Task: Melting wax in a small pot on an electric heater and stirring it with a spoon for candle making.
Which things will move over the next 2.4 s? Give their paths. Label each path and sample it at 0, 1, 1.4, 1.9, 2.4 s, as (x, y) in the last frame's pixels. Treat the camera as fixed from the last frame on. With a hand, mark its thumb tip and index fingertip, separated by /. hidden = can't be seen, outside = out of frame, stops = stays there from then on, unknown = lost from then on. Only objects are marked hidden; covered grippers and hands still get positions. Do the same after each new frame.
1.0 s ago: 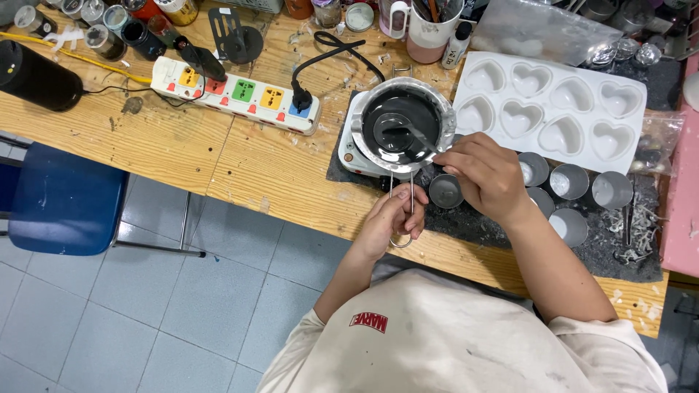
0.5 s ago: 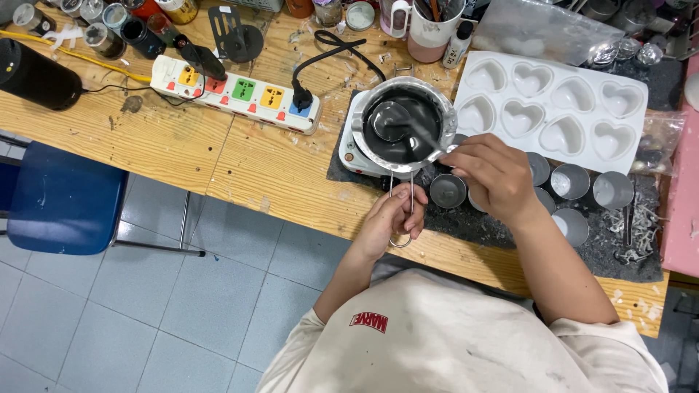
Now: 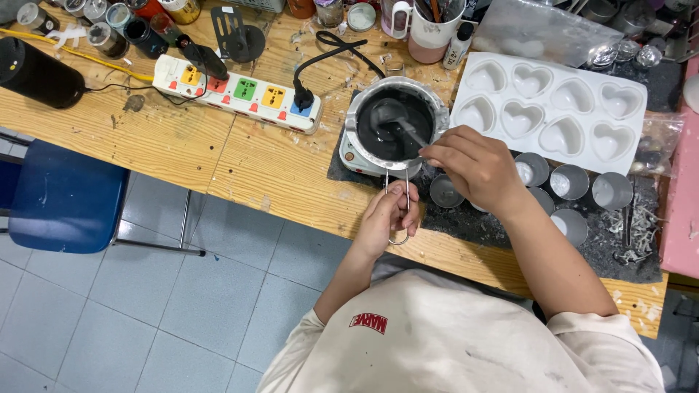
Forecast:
metal spoon: (410, 131) (402, 138) (421, 137) (422, 140) (433, 145)
right hand: (434, 161)/(426, 150) (428, 171)/(419, 161) (458, 168)/(454, 162) (469, 151)/(462, 153) (461, 138)/(449, 145)

